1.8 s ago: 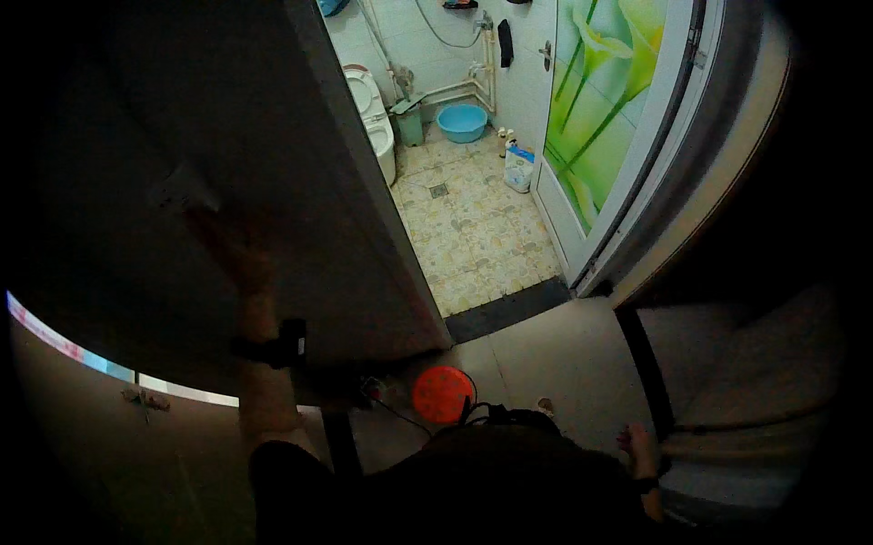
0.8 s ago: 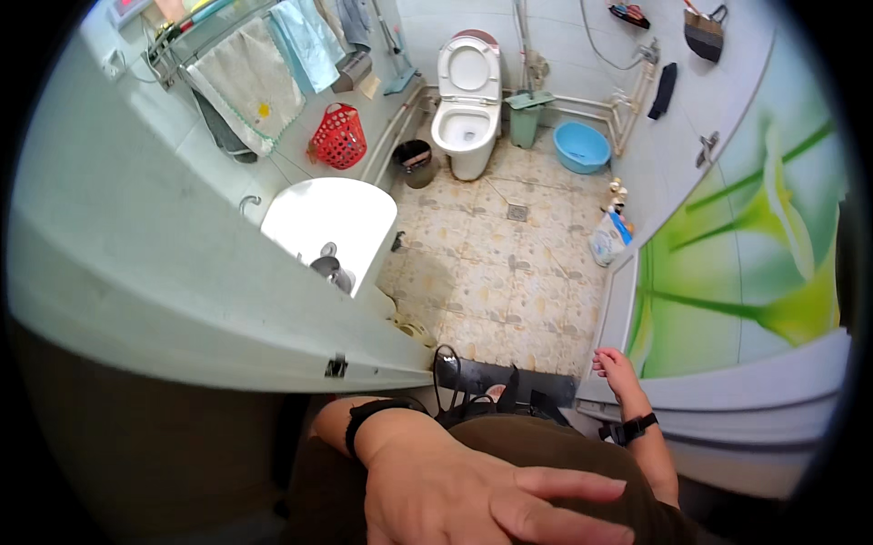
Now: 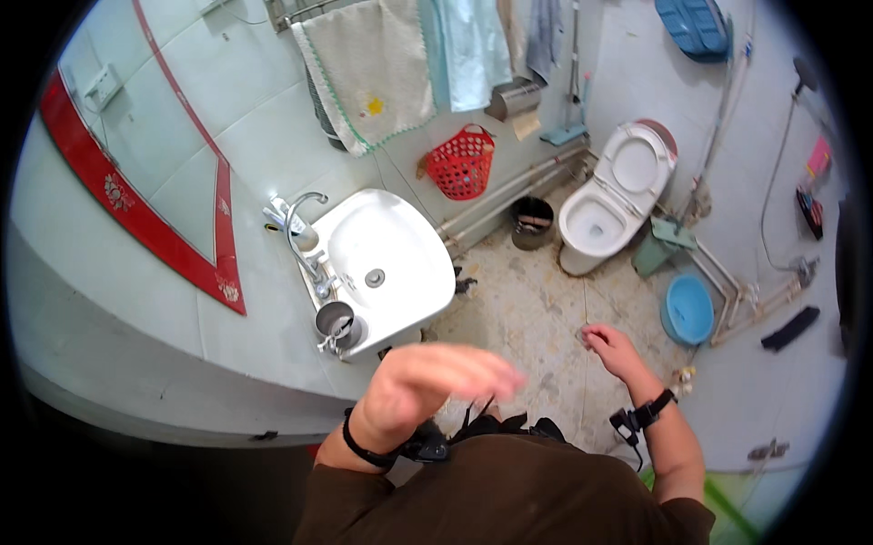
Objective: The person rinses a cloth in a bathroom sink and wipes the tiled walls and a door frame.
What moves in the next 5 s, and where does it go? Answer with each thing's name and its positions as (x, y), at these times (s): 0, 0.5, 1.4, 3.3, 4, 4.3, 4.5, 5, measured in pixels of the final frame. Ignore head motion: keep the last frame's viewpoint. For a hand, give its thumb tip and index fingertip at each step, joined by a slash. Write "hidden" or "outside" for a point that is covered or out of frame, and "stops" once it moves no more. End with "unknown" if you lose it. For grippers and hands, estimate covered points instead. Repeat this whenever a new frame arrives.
grey-green ribbed cloth: (323, 112) (323, 112) (297, 109) (344, 99) (367, 231) (361, 236) (357, 236) (368, 234)
left hand: (395, 402)/(473, 398) (391, 265)/(403, 258) (357, 284)/(359, 285) (365, 285)/(358, 284) (370, 250)/(355, 256) (370, 244)/(362, 256) (366, 248)/(359, 261) (353, 244)/(349, 241)
right hand: (589, 335)/(584, 330) (325, 173)/(315, 170) (287, 51)/(279, 53) (297, 40)/(293, 36) (341, 194)/(335, 193) (340, 210)/(337, 210) (335, 211)/(334, 212) (345, 238)/(345, 244)

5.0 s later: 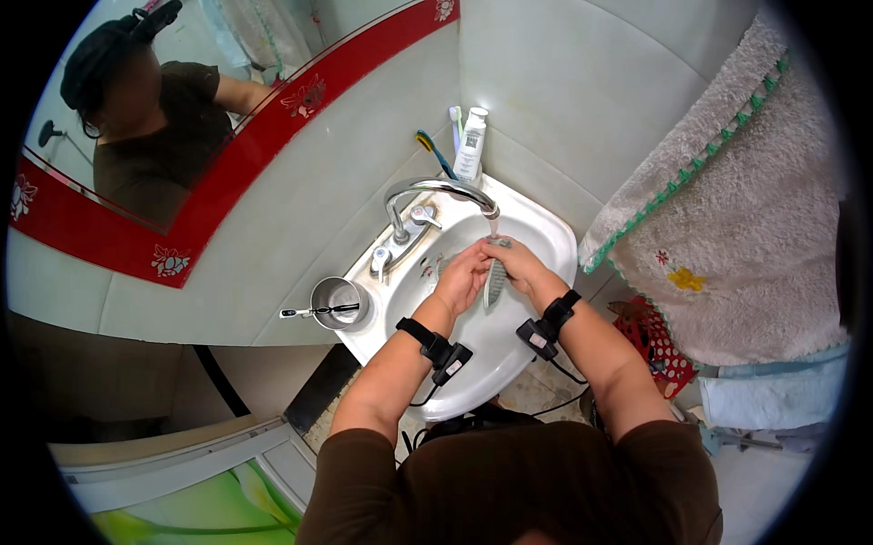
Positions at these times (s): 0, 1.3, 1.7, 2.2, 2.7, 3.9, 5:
grey-green ribbed cloth: (495, 277) (480, 253) (492, 254) (486, 250) (487, 239) (508, 189) (420, 333)
left hand: (479, 255)/(487, 241) (466, 230)/(479, 226) (481, 233)/(484, 242) (464, 229)/(473, 226) (493, 227)/(494, 226) (403, 280)/(377, 264) (362, 332)/(367, 331)
right hand: (484, 238)/(482, 236) (480, 234)/(479, 227) (483, 224)/(480, 220) (485, 227)/(476, 230) (491, 225)/(486, 236) (510, 207)/(500, 194) (422, 333)/(420, 315)

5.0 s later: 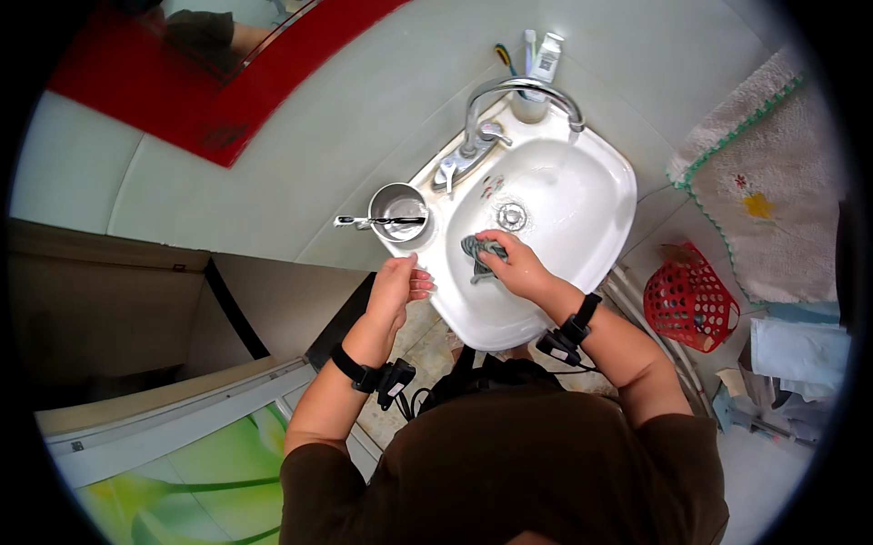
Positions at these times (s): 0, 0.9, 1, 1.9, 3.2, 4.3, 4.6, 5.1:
grey-green ribbed cloth: (482, 253) (418, 217) (416, 240) (621, 209) (561, 189) (556, 171) (552, 163) (544, 195)
metal cup with toothbrush: (398, 214) (332, 304) (339, 295) (403, 218) stops
left hand: (419, 250)/(421, 251) (334, 327)/(342, 319) (339, 315)/(346, 311) (376, 229)/(388, 239) (551, 173)/(538, 163) (475, 195)/(433, 179) (525, 178)/(482, 183) (560, 174)/(521, 172)
right hand: (485, 253)/(482, 235) (408, 228)/(396, 212) (408, 254)/(394, 239) (616, 229)/(608, 216) (557, 165)/(551, 167) (564, 147)/(559, 146) (559, 145)/(557, 144) (544, 161)/(532, 164)

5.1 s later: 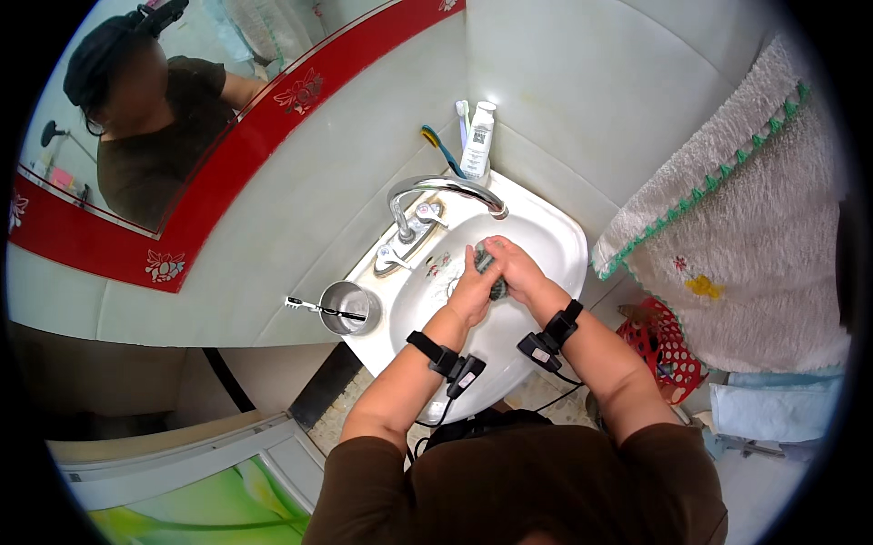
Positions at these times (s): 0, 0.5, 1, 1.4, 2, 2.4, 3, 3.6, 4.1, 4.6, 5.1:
grey-green ribbed cloth: (490, 270) (474, 290) (473, 326) (441, 309) (464, 353) (508, 472) (626, 523) (732, 512) hidden hidden hidden
left hand: (501, 251)/(470, 245) (494, 315)/(494, 309) (464, 322)/(464, 317) (452, 338)/(450, 320) (433, 342)/(432, 305) (508, 435)/(518, 418) outside/(602, 541) (591, 407)/(600, 399) (611, 344)/(616, 339) (615, 334)/(620, 326) (633, 339)/(634, 328)
right hand: (488, 237)/(478, 238) (491, 299)/(460, 281) (463, 338)/(471, 345) (469, 332)/(489, 305) (469, 368)/(475, 349) (545, 459)/(542, 447) (621, 526)/(628, 521) (758, 492)/(764, 483) unknown

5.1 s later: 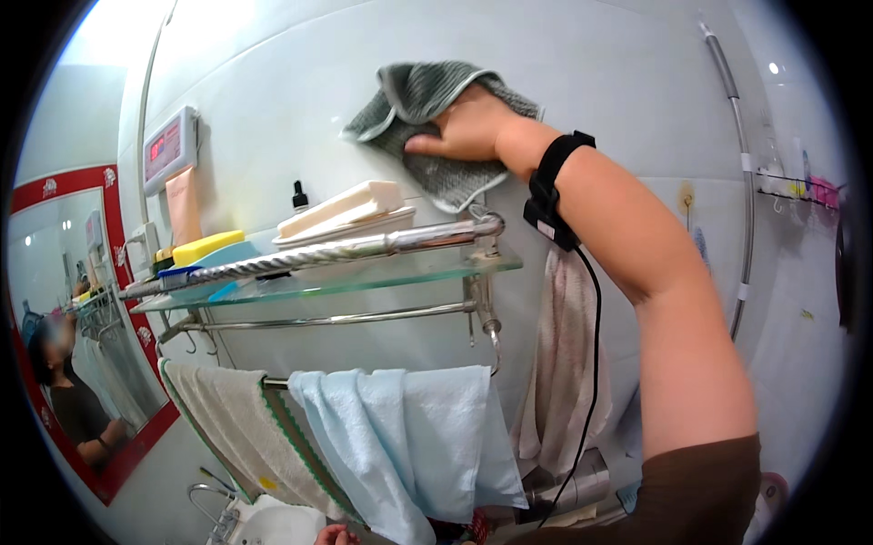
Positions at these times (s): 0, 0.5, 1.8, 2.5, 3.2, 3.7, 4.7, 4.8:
grey-green ribbed cloth: (439, 125) (634, 211) (504, 393) (332, 397) (348, 352) (284, 406) (577, 368) (570, 371)
light blue towel: (406, 443) (406, 443) (350, 396) (428, 432) (453, 425) (453, 425) (393, 433) (392, 440)
beige towel with green trim and yellow flower: (245, 436) (245, 436) (245, 436) (245, 436) (199, 423) (189, 407) (221, 440) (221, 440)
left hand: (341, 533)/(344, 529) (357, 530)/(357, 526) (383, 456)/(386, 435) (365, 461)/(332, 434) (253, 440)/(224, 409) (240, 465)/(218, 433) (307, 410)/(327, 406) (301, 413)/(317, 413)
right hand: (420, 133)/(421, 82) (597, 218)/(607, 190) (474, 393)/(481, 363) (432, 421)/(434, 399) (355, 360)/(359, 341) (306, 399)/(306, 378) (560, 366)/(582, 339) (557, 365)/(577, 341)

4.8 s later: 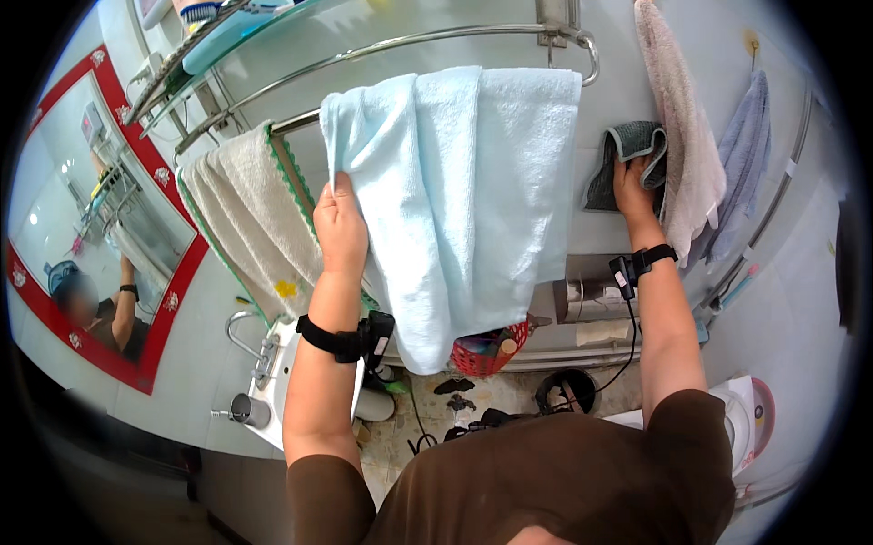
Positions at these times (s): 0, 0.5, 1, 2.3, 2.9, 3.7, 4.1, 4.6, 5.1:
grey-green ribbed cloth: (628, 161) (616, 213) (488, 369) outside hidden hidden hidden hidden hidden
light blue towel: (447, 202) (481, 185) (481, 185) hidden hidden hidden hidden hidden hidden
left hand: (345, 174)/(363, 175) (393, 294)/(392, 287) (497, 347)/(521, 355) outside unknown
right hand: (615, 151)/(636, 132) (597, 221)/(601, 199) (468, 388)/(474, 359) outside unknown

